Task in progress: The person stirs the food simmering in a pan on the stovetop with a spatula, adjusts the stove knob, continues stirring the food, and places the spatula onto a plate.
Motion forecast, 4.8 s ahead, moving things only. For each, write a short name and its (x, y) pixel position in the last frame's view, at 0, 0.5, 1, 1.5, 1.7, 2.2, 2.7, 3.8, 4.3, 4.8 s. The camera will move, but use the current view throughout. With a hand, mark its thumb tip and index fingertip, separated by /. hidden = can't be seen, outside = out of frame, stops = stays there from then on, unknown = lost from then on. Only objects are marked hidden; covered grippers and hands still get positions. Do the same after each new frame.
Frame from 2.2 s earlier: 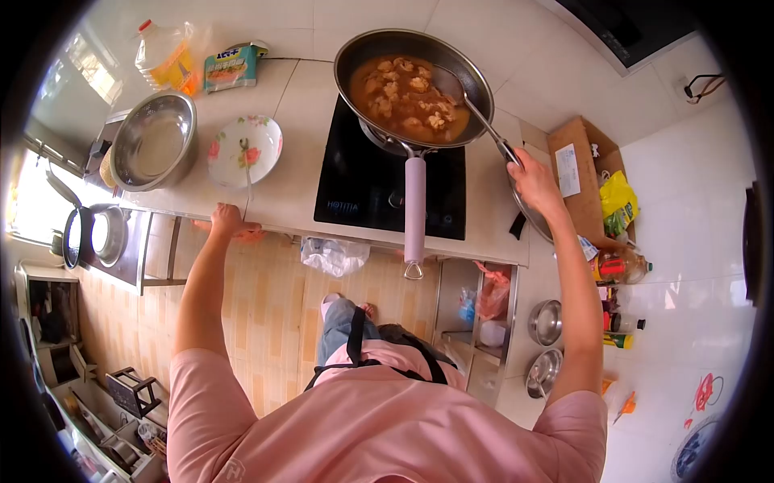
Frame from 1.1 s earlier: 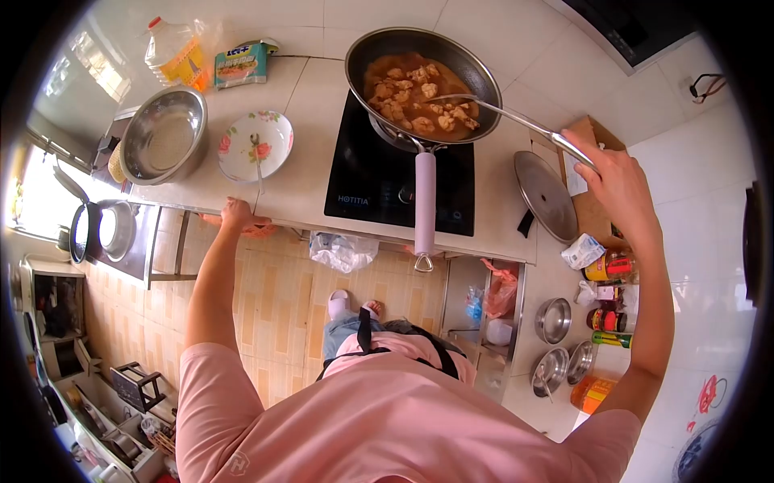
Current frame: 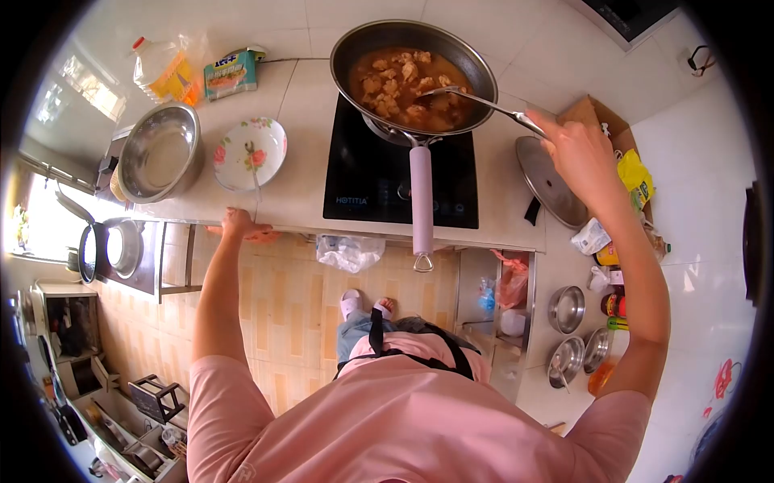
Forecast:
metal spatula: (484, 103) (461, 114) (466, 86) (461, 88) (455, 114) (445, 136) (461, 109) (456, 79) (446, 78) (472, 78)
right hand: (550, 145)/(538, 115) (529, 150)/(519, 129) (534, 133)/(529, 110) (535, 139)/(526, 119) (517, 155)/(507, 145) (502, 172)/(480, 178) (509, 172)/(506, 159) (507, 126)/(500, 99) (509, 117)/(491, 91) (517, 112)/(510, 91)

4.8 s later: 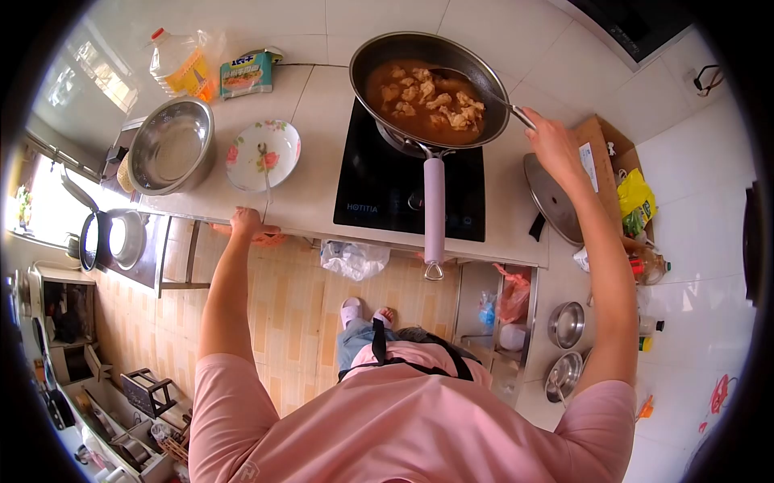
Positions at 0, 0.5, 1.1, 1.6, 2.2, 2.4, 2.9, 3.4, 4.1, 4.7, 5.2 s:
metal spatula: (489, 94) (480, 71) (522, 112) (530, 117) (521, 127) (531, 118) (518, 116) (504, 122) (496, 117) (514, 115) (510, 88)
right hand: (529, 129)/(524, 108) (525, 114)/(522, 92) (576, 151)/(570, 128) (589, 156)/(582, 132) (586, 166)/(578, 141) (581, 160)/(576, 135) (580, 163)/(575, 141) (576, 178)/(566, 148) (552, 146)/(530, 125) (573, 145)/(560, 122) (562, 124)/(557, 109)

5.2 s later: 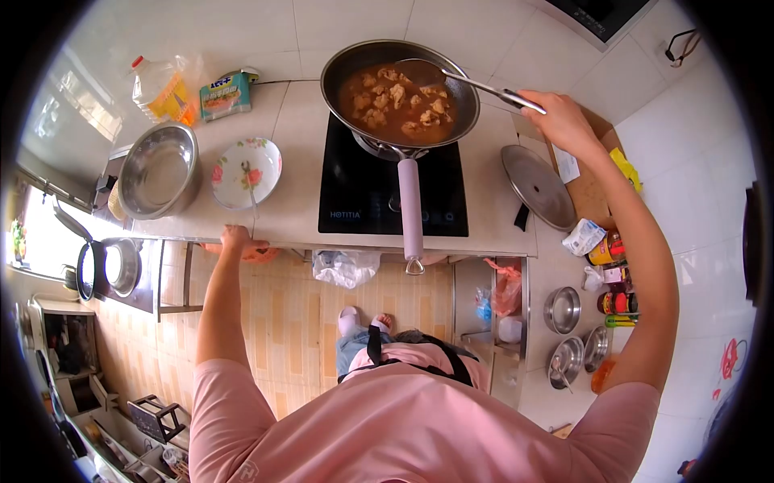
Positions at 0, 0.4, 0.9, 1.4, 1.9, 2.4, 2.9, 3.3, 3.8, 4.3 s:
metal spatula: (472, 82) (456, 85) (447, 93) (452, 96) (457, 90) (467, 89) (447, 70) (431, 73) (450, 99) (462, 88)
right hand: (526, 110)/(520, 96) (506, 115)/(502, 109) (506, 125)/(496, 120) (502, 123)/(497, 110) (501, 120)/(496, 107) (513, 113)/(509, 101) (488, 95)/(485, 85) (478, 96)/(472, 81) (507, 134)/(501, 114) (524, 135)/(520, 113)

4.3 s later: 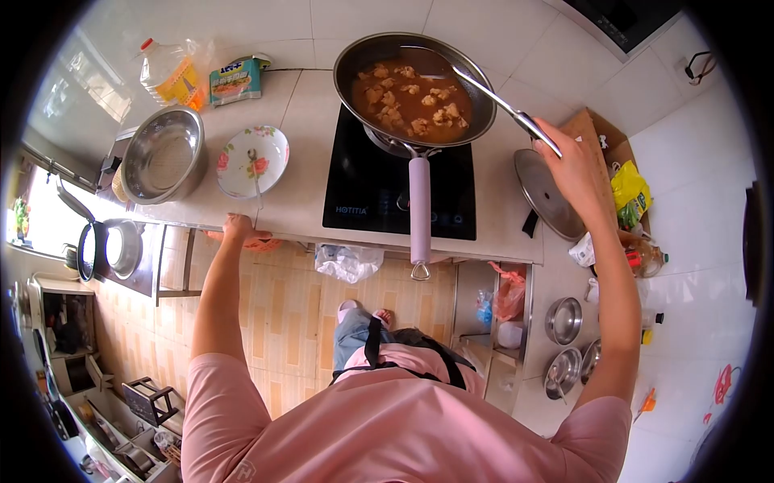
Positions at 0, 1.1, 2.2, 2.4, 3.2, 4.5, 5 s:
metal spatula: (481, 88) (479, 109) (468, 123) (451, 137) (525, 119) (445, 123) (435, 124)
right hand: (542, 143)/(540, 119) (535, 159)/(533, 137) (532, 180)/(529, 159) (515, 186)/(511, 163) (576, 182)/(578, 161) (500, 156)/(489, 163) (485, 146)/(482, 160)

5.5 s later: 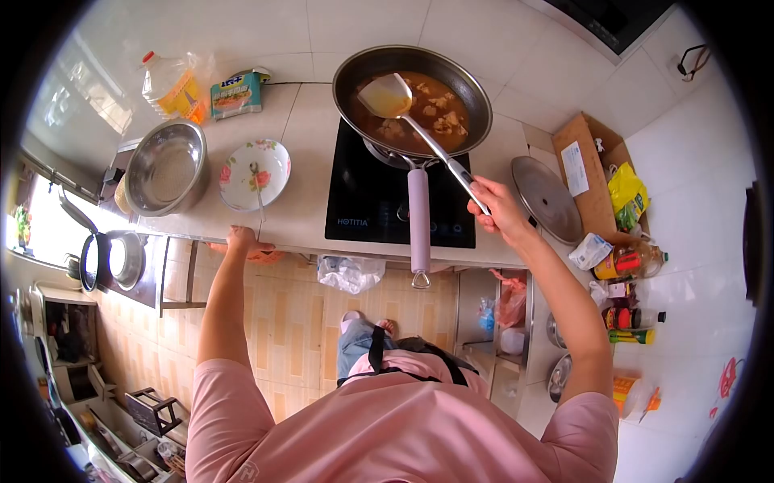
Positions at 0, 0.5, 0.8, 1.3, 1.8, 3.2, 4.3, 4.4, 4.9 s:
metal spatula: (424, 135) (462, 109) (451, 107) (459, 117) stops
left hand: (273, 251)/(247, 233) (274, 251)/(247, 234) (271, 250)/(249, 233) (272, 248)/(253, 241) (290, 255)/(274, 248) stops
right hand: (473, 185)/(461, 185) (510, 173)/(510, 148) (487, 163)/(486, 136) (403, 220)/(384, 197) (403, 218)/(392, 203) (400, 218)/(393, 204) (403, 218)/(396, 202) stops

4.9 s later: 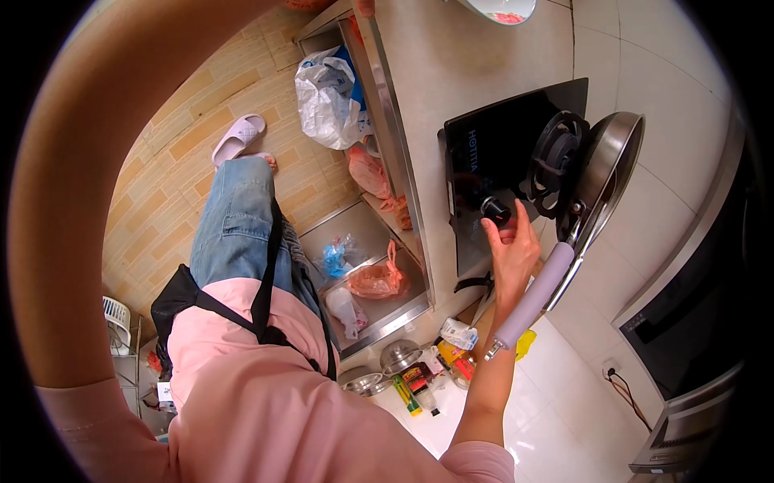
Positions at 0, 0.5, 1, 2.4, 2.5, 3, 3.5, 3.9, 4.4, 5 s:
metal spatula: (588, 243) (588, 243) (588, 243) (588, 243) (588, 243) (588, 243) (588, 243) (588, 243) (596, 236) (614, 228)
left hand: (347, 42)/(345, 3) (350, 20)/outside (354, 11)/outside (366, 14)/outside (363, 10)/outside (361, 11)/outside (358, 7)/outside stops
right hand: (489, 221)/(517, 205) (477, 266)/(509, 246) (395, 365)/(410, 354) (287, 420)/(280, 395) (271, 402)/(266, 376) (271, 398)/(265, 379) (276, 404)/(270, 388) (339, 428)/(334, 420) (562, 303)/(583, 298) (598, 308)/(620, 297)

